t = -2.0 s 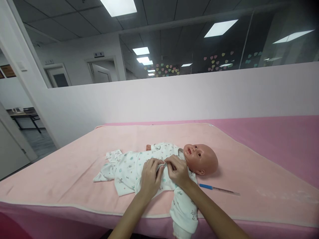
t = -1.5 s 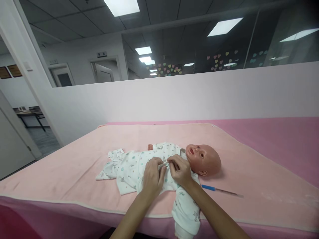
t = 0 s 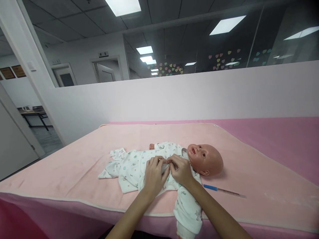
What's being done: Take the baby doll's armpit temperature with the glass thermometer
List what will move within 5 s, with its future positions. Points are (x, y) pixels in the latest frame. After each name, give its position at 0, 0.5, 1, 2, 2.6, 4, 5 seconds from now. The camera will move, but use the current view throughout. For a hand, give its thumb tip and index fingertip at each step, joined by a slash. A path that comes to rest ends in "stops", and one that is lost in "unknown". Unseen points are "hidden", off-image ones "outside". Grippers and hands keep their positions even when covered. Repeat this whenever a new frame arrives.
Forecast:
glass thermometer with blue cap: (223, 191) (223, 191) (223, 191) (223, 191) (223, 191) (220, 185) hidden
left hand: (167, 167)/(168, 163) (152, 171)/(152, 168) (155, 174)/(155, 174) (155, 174)/(157, 172) (153, 173)/(153, 175) (145, 165)/(146, 164) (146, 167)/(148, 165)
right hand: (172, 162)/(168, 164) (173, 159)/(167, 157) (161, 170)/(158, 171) (160, 168)/(159, 169) (160, 167)/(158, 168) (219, 178)/(223, 190) unknown

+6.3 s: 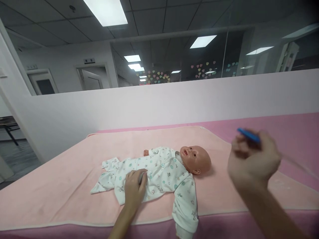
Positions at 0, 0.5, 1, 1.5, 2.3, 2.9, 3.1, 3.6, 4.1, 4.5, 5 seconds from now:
glass thermometer with blue cap: (277, 153) (281, 162) (244, 157) (216, 156) (222, 175) (210, 183) stops
left hand: (146, 174)/(148, 173) (146, 174)/(148, 173) (146, 175)/(148, 174) (146, 175)/(147, 176) (141, 174)/(143, 171) (176, 159)/(177, 158) (176, 163)/(177, 161) (172, 162)/(174, 162) (171, 161)/(172, 160) (172, 162)/(173, 162) (169, 165)/(169, 163)
right hand: (223, 139)/(224, 145) (212, 156)/(203, 171) (207, 163)/(197, 174) (191, 158)/(183, 170) (204, 171)/(208, 181) (222, 165)/(220, 166) (188, 162)/(185, 160) (178, 162)/(172, 158) (176, 161)/(172, 156) (177, 160)/(174, 158) (179, 160)/(175, 159)

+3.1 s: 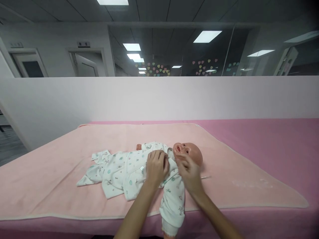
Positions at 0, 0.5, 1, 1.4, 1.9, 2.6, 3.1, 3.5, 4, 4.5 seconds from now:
left hand: (167, 160)/(168, 158) (164, 159)/(165, 158) (162, 158)/(164, 157) (163, 158)/(164, 158) (160, 161)/(160, 160) (154, 164)/(158, 162) (155, 164)/(155, 165) (155, 163)/(155, 164) (141, 169)/(144, 169) (140, 171)/(142, 170)
right hand: (179, 160)/(177, 157) (170, 159)/(164, 155) (167, 157)/(163, 153) (168, 157)/(165, 155) (170, 157)/(166, 155) (163, 165)/(155, 162) (161, 165)/(155, 162) (159, 164)/(156, 164) stops

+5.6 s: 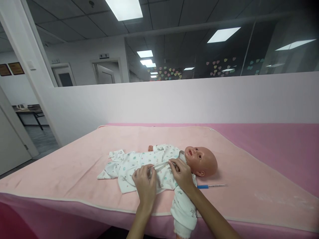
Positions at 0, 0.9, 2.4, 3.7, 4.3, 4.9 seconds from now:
left hand: (153, 169)/(155, 169) (158, 170)/(158, 169) (166, 141)/(165, 143) (151, 152)/(148, 150) (163, 144)/(162, 147) (163, 144)/(159, 152)
right hand: (171, 163)/(169, 163) (172, 163)/(169, 163) (231, 185)/(227, 187) (181, 147)/(179, 148) (196, 143)/(196, 149) (205, 142)/(200, 143)

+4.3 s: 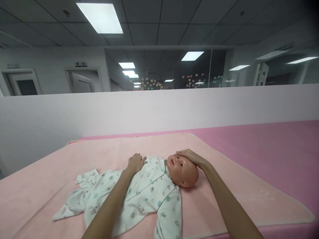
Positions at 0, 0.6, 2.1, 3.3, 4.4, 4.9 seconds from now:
left hand: (146, 157)/(145, 160) (145, 158)/(142, 166) stops
right hand: (177, 153)/(178, 159) (187, 150)/(182, 152) (189, 148)/(183, 150) (185, 151)/(179, 154) (184, 152)/(179, 156) (192, 146)/(184, 150)

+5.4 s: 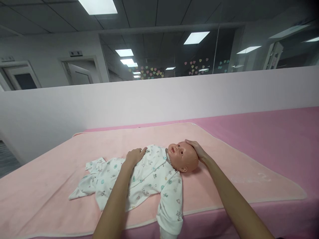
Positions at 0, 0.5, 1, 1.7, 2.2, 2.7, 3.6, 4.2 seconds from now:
left hand: (147, 148)/(143, 156) (147, 148)/(143, 155) (147, 148)/(144, 155) (147, 148)/(143, 156) (147, 148)/(143, 155) (147, 148)/(143, 155) (147, 148)/(143, 155) (147, 146)/(148, 144)
right hand: (185, 140)/(179, 144) (189, 136)/(182, 143) (188, 137)/(182, 142) (196, 133)/(189, 136) (185, 140)/(182, 146) (195, 134)/(188, 137) (191, 137)/(186, 139) (189, 137)/(184, 140)

